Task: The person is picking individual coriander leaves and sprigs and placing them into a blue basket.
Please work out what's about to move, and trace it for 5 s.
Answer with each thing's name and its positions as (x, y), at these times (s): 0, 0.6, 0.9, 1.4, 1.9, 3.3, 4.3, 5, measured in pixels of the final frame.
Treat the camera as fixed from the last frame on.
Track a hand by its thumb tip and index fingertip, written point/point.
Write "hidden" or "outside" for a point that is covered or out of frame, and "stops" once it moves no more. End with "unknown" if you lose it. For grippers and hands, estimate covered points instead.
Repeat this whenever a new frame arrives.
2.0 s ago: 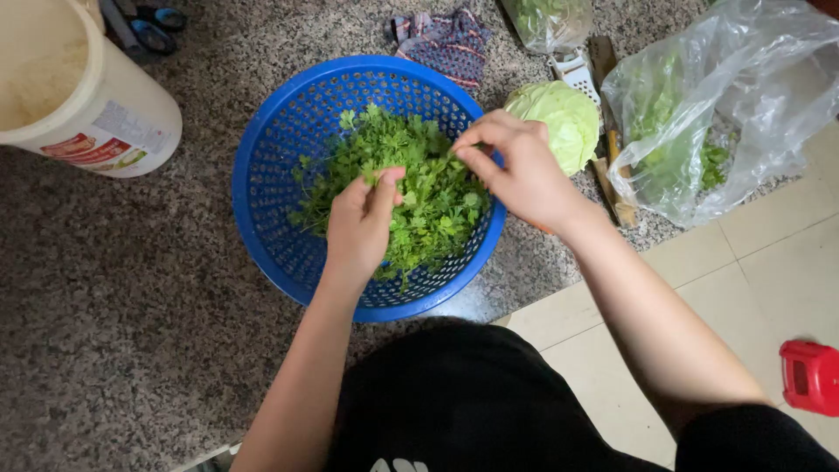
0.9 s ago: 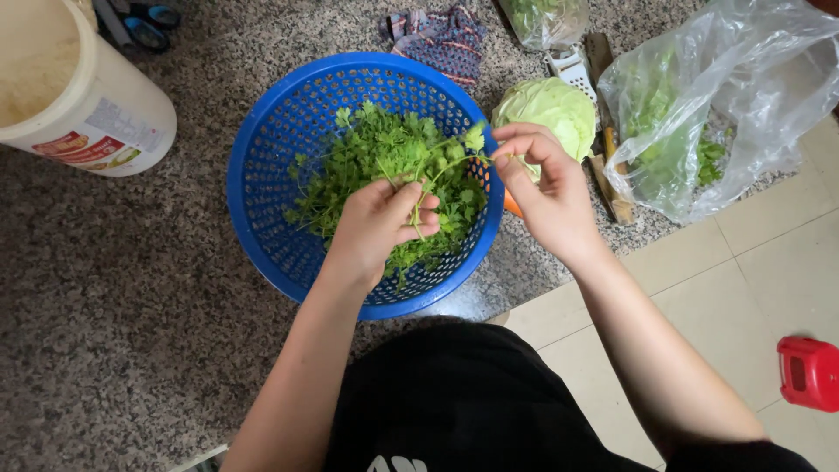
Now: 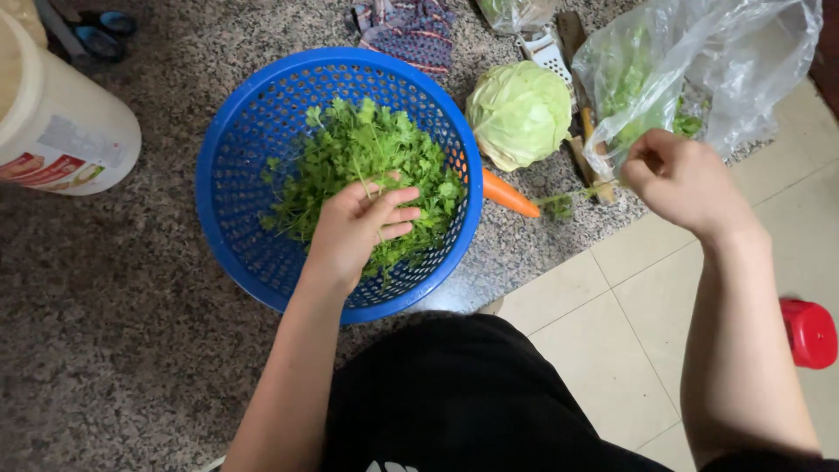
small bunch of coriander sprigs: (371, 174) (308, 177) (325, 191) (339, 184) (363, 179) (370, 178) (390, 166) (314, 162)
thin coriander sprig: (561, 205) (546, 221) stops
yellowish coriander sprig: hidden hidden hidden (421, 202) (438, 170) (430, 122) (439, 159) (564, 152)
left hand: (390, 193)/(400, 180) (319, 191)/(327, 210) (329, 202)/(352, 200) (340, 200)/(360, 192) (376, 202)/(387, 207) (393, 211)/(399, 203) (410, 225)/(415, 203) (345, 182)/(353, 178)
right hand: (630, 165)/(631, 163) (530, 173)/(534, 161) (426, 238)/(420, 221) (431, 198)/(433, 196) (465, 160)/(450, 165) (451, 171)/(430, 162) (417, 216)/(418, 223) (532, 186)/(530, 191)

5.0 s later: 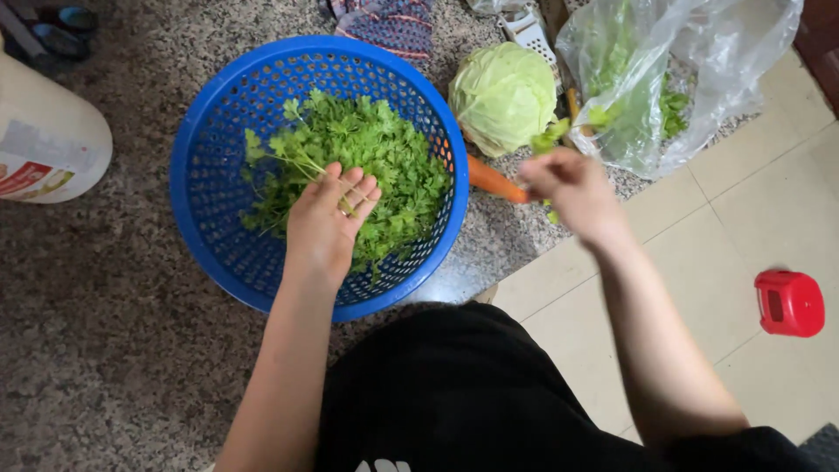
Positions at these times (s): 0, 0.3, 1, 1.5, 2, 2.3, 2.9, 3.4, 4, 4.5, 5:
small bunch of coriander sprigs: (299, 155) (316, 148) (249, 155) (254, 168) (284, 167) (283, 162) (289, 155) (291, 161) (267, 172) (301, 167) (291, 164)
yellowish coriander sprig: (557, 134) (560, 150) (531, 188) (531, 188) (531, 188) (531, 188) hidden hidden hidden hidden hidden
yellowish coriander leaf: hidden hidden hidden hidden hidden (356, 172) (539, 138) hidden hidden hidden hidden
left hand: (332, 174)/(340, 169) (346, 182)/(351, 169) (272, 195)/(284, 190) (273, 191)/(283, 205) (302, 204)/(314, 203) (303, 194)/(314, 193) (308, 190)/(321, 186) (314, 203)/(320, 193) (289, 211)/(298, 197) (326, 205)/(329, 202) (311, 204)/(314, 197)
right hand: (525, 170)/(523, 175) (568, 184)/(581, 181) (397, 226)/(394, 213) (394, 206)/(380, 191) (344, 196)/(347, 187) (364, 175)/(366, 177) (549, 142)/(551, 134) (535, 156)/(539, 142) (346, 212)/(350, 204) (386, 187)/(392, 183) (572, 162)/(589, 157)

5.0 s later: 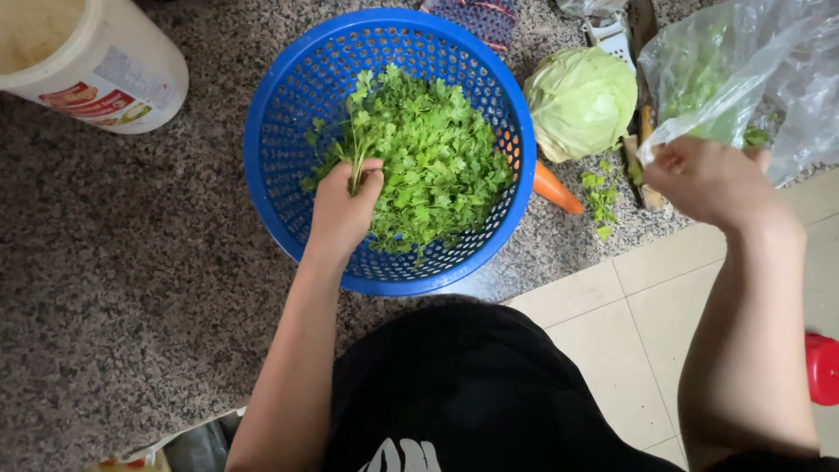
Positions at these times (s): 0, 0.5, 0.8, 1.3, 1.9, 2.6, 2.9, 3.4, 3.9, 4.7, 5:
large bunch of coriander: (426, 160) (447, 166) (468, 163) (482, 145) (442, 134) (454, 140) (454, 146) (450, 145) (455, 146) (437, 157) (434, 156)
left hand: (377, 173)/(379, 168) (384, 145)/(323, 119) (405, 137)/(341, 124) (442, 237)/(430, 152) (390, 179)/(384, 145) (418, 188)/(425, 162) (431, 192)/(435, 165) (401, 164)/(412, 166) (426, 175)/(425, 154) (426, 181)/(419, 153) (427, 182)/(421, 156)
right hand: (646, 171)/(661, 170) (612, 164)/(611, 152) (474, 194)/(440, 191) (457, 158)/(428, 161) (533, 189)/(520, 179) (515, 150)/(517, 139) (477, 149)/(497, 132) (560, 118)/(547, 123) (469, 147)/(473, 147) (433, 155)/(442, 136) (444, 151)/(450, 144)

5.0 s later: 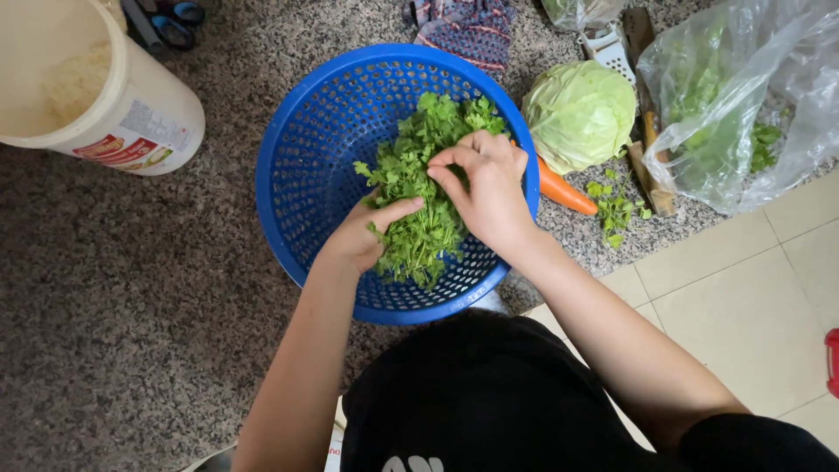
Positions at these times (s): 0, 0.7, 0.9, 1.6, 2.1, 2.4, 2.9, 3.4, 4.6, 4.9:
left hand: (419, 205)/(414, 177) (419, 200)/(408, 172) (412, 197)/(353, 165) (472, 206)/(472, 209) (486, 213)/(476, 213) (491, 216)/(480, 213) (478, 207)/(468, 205) (391, 193)/(388, 194) (433, 222)/(426, 188) (429, 223)/(426, 189)
right hand: (432, 175)/(437, 167) (456, 167)/(457, 165) (480, 154)/(472, 158) (531, 163)/(510, 153) (510, 187)/(501, 186) (516, 191)/(508, 190) (608, 185)/(614, 181) (623, 174)/(633, 169) (466, 200)/(474, 187) (459, 195)/(462, 184)

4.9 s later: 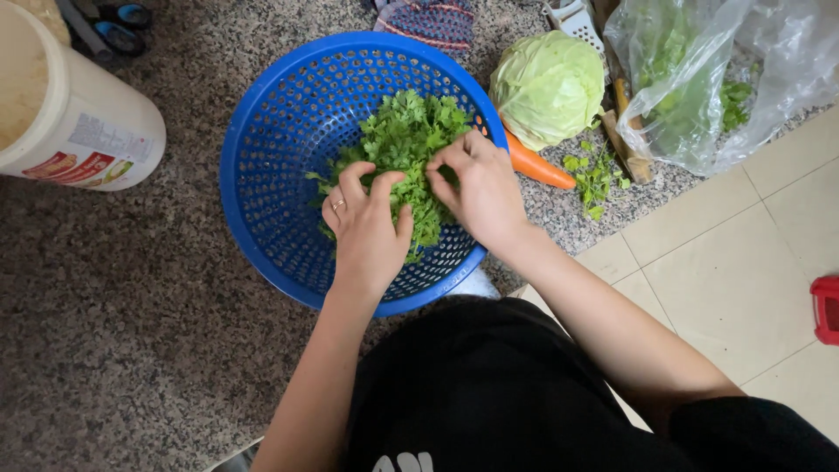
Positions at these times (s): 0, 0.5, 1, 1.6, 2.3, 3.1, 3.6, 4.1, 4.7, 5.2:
leafy coriander sprig: hidden hidden hidden (413, 167) (436, 158) (417, 156) (425, 163) (356, 163) (305, 175) (326, 163)
left hand: (406, 211)/(399, 176) (418, 198)/(400, 178) (415, 187)/(403, 186) (412, 188)/(406, 178) (407, 199)/(387, 175) (416, 205)/(415, 194) (424, 211)/(424, 196) (397, 196)/(398, 176) (358, 184)/(353, 168) (359, 210)/(360, 192)
right hand: (433, 180)/(436, 168) (451, 167)/(453, 166) (452, 170)/(445, 155) (422, 197)/(422, 171) (447, 156)/(441, 172) (430, 200)/(425, 191) (424, 197)/(423, 193) (436, 196)/(435, 193) (467, 184)/(472, 194) (543, 158)/(539, 154)

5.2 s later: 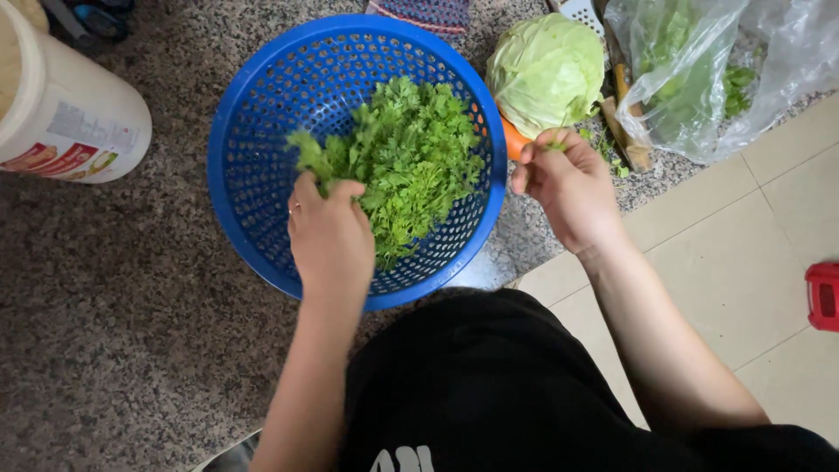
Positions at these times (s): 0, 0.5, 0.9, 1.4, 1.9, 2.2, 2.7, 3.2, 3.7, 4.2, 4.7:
left hand: (354, 205)/(354, 186) (384, 201)/(384, 179) (451, 206)/(437, 194) (437, 201)/(428, 198) (393, 180)/(411, 179) (416, 193)/(412, 184) (405, 190)/(390, 178) (417, 196)/(401, 181) (421, 200)/(407, 202) (419, 200)/(406, 202) (429, 190)/(413, 180)
right hand: (541, 150)/(538, 146) (535, 156)/(548, 161) (512, 163)/(509, 156) (457, 192)/(470, 180) (480, 147)/(489, 162) (479, 144)/(491, 160) (477, 149)/(461, 148) (459, 151)/(461, 162) (461, 167)/(456, 159) (469, 179)/(480, 151) (469, 165)/(460, 158)

